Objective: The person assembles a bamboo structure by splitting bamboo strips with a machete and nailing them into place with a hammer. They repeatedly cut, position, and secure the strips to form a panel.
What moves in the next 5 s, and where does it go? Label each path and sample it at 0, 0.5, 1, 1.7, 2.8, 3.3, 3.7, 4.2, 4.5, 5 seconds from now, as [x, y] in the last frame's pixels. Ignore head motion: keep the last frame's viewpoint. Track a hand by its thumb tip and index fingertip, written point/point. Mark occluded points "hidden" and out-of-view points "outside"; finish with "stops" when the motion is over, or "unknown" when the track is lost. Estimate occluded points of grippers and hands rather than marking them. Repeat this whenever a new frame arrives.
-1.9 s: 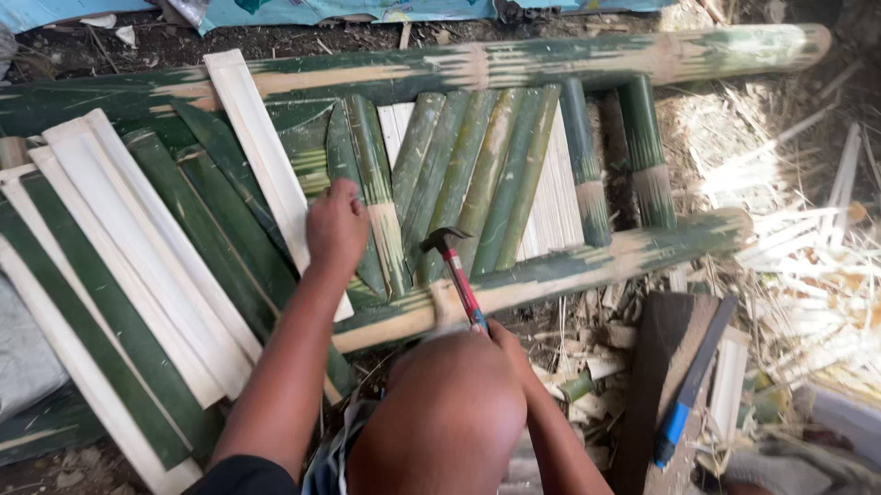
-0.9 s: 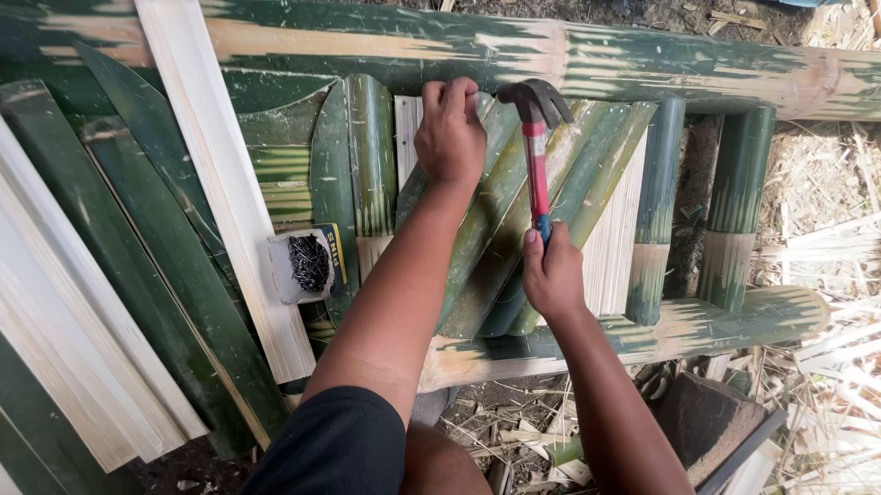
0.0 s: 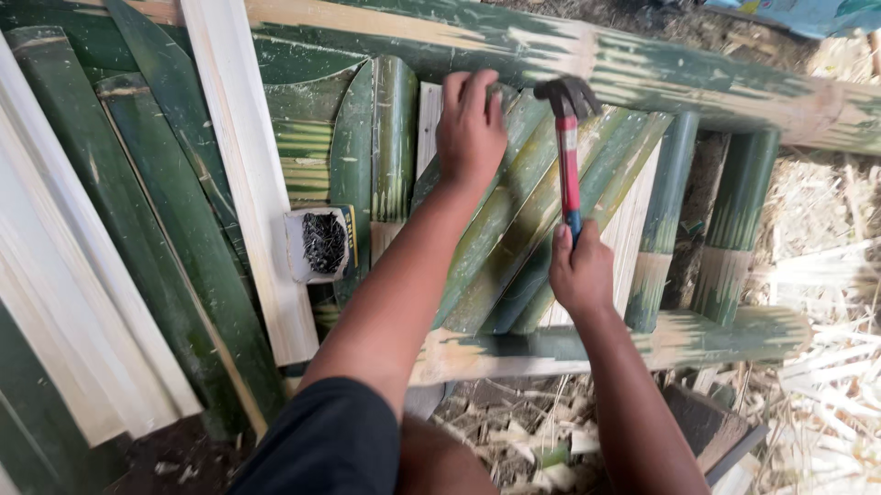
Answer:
claw hammer with red handle: [569, 162] [553, 170] [537, 181] [570, 146] [639, 285] stops
machete with blue handle: [734, 456] [734, 456] [734, 456] [734, 456] [734, 456] [734, 456] outside [670, 465] [677, 469] [739, 483]
short green bamboo strip: hidden hidden hidden hidden hidden [791, 492] [655, 335] [650, 429] [679, 424] [688, 408]
left hand: [500, 101]/[492, 81] [493, 120]/[462, 92] [493, 118]/[464, 95] [499, 122]/[463, 80] [648, 401]/[673, 400] [699, 473]/[741, 466] [643, 375]/[612, 328] [624, 442]/[631, 414] [658, 399]/[667, 401] [690, 395]/[687, 397]
right hand: [560, 225]/[572, 237] [542, 229]/[548, 232] [545, 239]/[561, 230] [562, 209]/[571, 214] [684, 472]/[697, 463] outside outside outside outside outside

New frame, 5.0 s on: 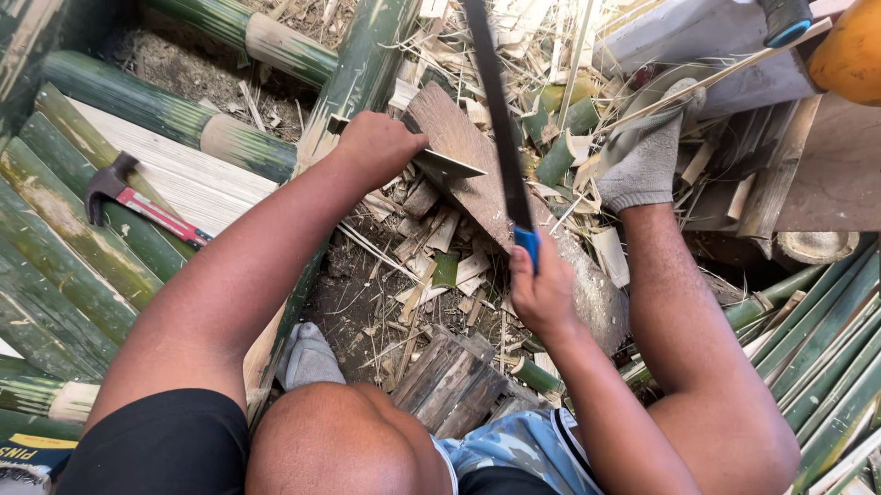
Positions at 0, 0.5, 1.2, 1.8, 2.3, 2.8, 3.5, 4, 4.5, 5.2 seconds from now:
machete with blue handle: [504, 144] [480, 161] [474, 141] [392, 163] [214, 221] [176, 257] [78, 279] [26, 321] [26, 319] [291, 244]
short green bamboo strip: [420, 153] [418, 153] [404, 158] [124, 186] outside outside outside outside outside outside
left hand: [402, 148]/[413, 147] [403, 152]/[415, 151] [378, 163]/[391, 152] [151, 230]/[107, 209] outside outside outside outside outside outside
right hand: [515, 245]/[519, 236] [494, 240]/[506, 231] [488, 237]/[500, 232] [408, 251]/[421, 247] [266, 314]/[281, 310] [224, 341]/[246, 344] [127, 367]/[136, 343] [79, 394]/[70, 361] [95, 391]/[94, 356] [318, 334]/[325, 314]

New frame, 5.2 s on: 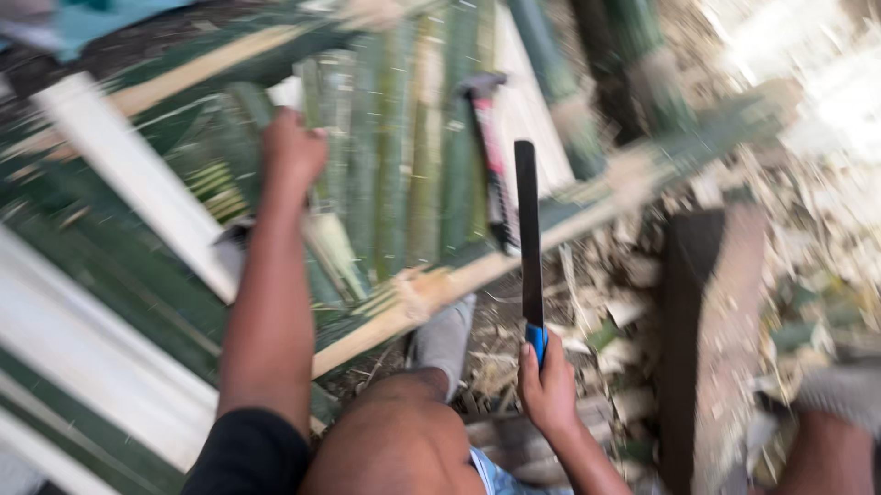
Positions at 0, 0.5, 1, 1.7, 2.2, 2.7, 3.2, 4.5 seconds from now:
machete with blue handle: [530, 254] [716, 330] [710, 318] [738, 295] [700, 292] [837, 327] [731, 303] [765, 311]
short green bamboo strip: [264, 121] [658, 258] [675, 277] [681, 299] [638, 304] [664, 308] [664, 309] [648, 313]
left hand: [324, 124]/[302, 113] [665, 265]/[663, 263] [628, 281]/[645, 254] [644, 326]/[637, 309] [619, 323]/[622, 305] [646, 319]/[639, 310] [643, 320]/[640, 314] [623, 323]/[633, 305]
right hand: [529, 345]/[536, 331] [642, 391]/[648, 387] [646, 379]/[660, 373] [658, 347]/[666, 354] [640, 337]/[647, 343] [704, 386]/[708, 371] [656, 359]/[653, 361] [674, 374]/[661, 376]

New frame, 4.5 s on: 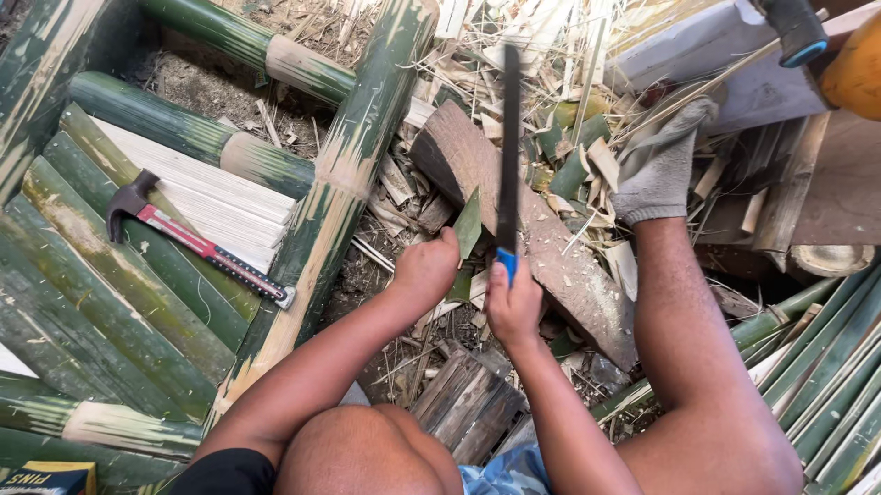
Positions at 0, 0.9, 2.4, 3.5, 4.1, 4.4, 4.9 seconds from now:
claw hammer with red handle: [190, 239] [190, 239] [161, 275] outside [114, 473] [116, 472] [48, 458]
machete with blue handle: [509, 168] [481, 181] [386, 257] stops
short green bamboo strip: [465, 227] [461, 231] [7, 355] [6, 373] stops
small cardboard box of nails: [52, 480] [52, 480] [52, 480] outside outside outside outside
left hand: [443, 254]/[441, 234] [439, 256]/[436, 234] [4, 369]/outside outside outside outside outside
right hand: [499, 266]/[500, 271] [478, 256]/[489, 263] [262, 301]/[252, 265] [214, 477]/[226, 451] [233, 455]/[239, 427] [232, 454]/[239, 425] [185, 448]/[202, 427]

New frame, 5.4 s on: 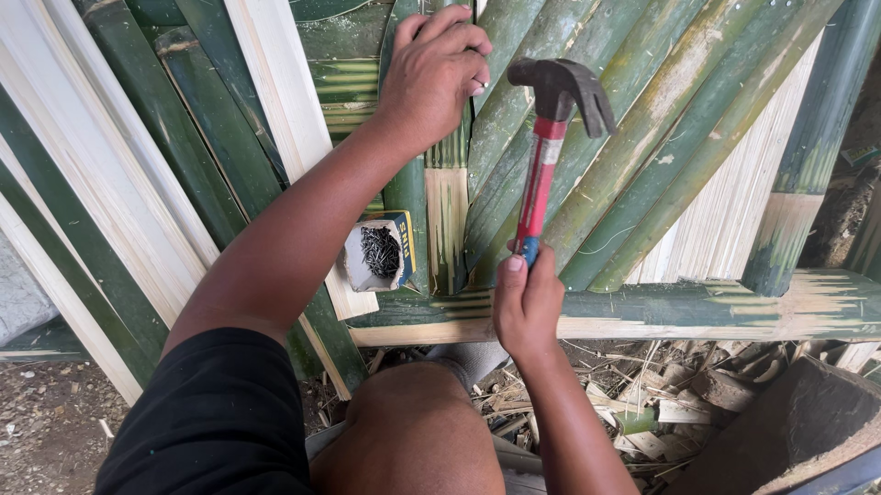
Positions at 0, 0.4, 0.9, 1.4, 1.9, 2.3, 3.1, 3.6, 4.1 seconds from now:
claw hammer with red handle: [538, 179] [532, 179] [519, 173] [550, 175] [517, 179] [542, 197] [544, 191] [541, 194] [511, 184]
left hand: [475, 82]/[480, 84] [473, 86]/[477, 87] [475, 91]/[482, 86] [479, 89]/[481, 85] [478, 90]/[481, 84] [474, 53]/[478, 41] [504, 37]/[522, 29] [471, 91]/[479, 87] [468, 102]/[471, 101]
right hand: [515, 252]/[515, 249] [505, 250]/[505, 249] [497, 248]/[494, 248] [506, 251]/[498, 250] [494, 247]/[488, 257] [518, 263]/[508, 271] [522, 260]/[507, 264] [517, 261]/[505, 266] [494, 259]/[493, 260]

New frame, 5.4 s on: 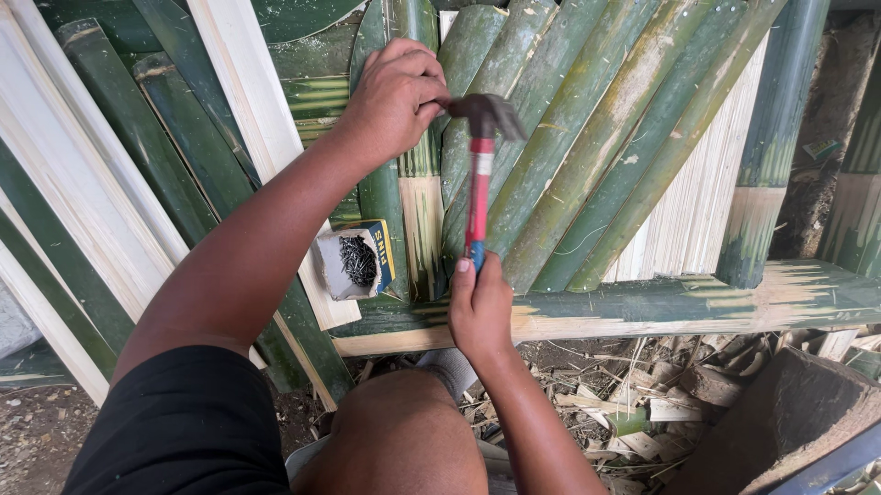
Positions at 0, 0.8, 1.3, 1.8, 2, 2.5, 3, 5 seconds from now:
claw hammer with red handle: [479, 190] [494, 184] [478, 183] [508, 188] [477, 183] [501, 190] [527, 204] [463, 176]
left hand: [442, 111]/[445, 103] [448, 105]/[453, 98] [445, 105]/[451, 96] [443, 103]/[448, 99] [443, 103]/[448, 99] [441, 106]/[445, 99] [457, 58]/[476, 19] unknown
right hand: [466, 260]/[469, 261] [473, 256]/[470, 263] [461, 254]/[465, 259] [471, 256]/[464, 261] [458, 255]/[456, 266] [470, 254]/[458, 259] [502, 268]/[488, 273] [448, 247]/[438, 255]

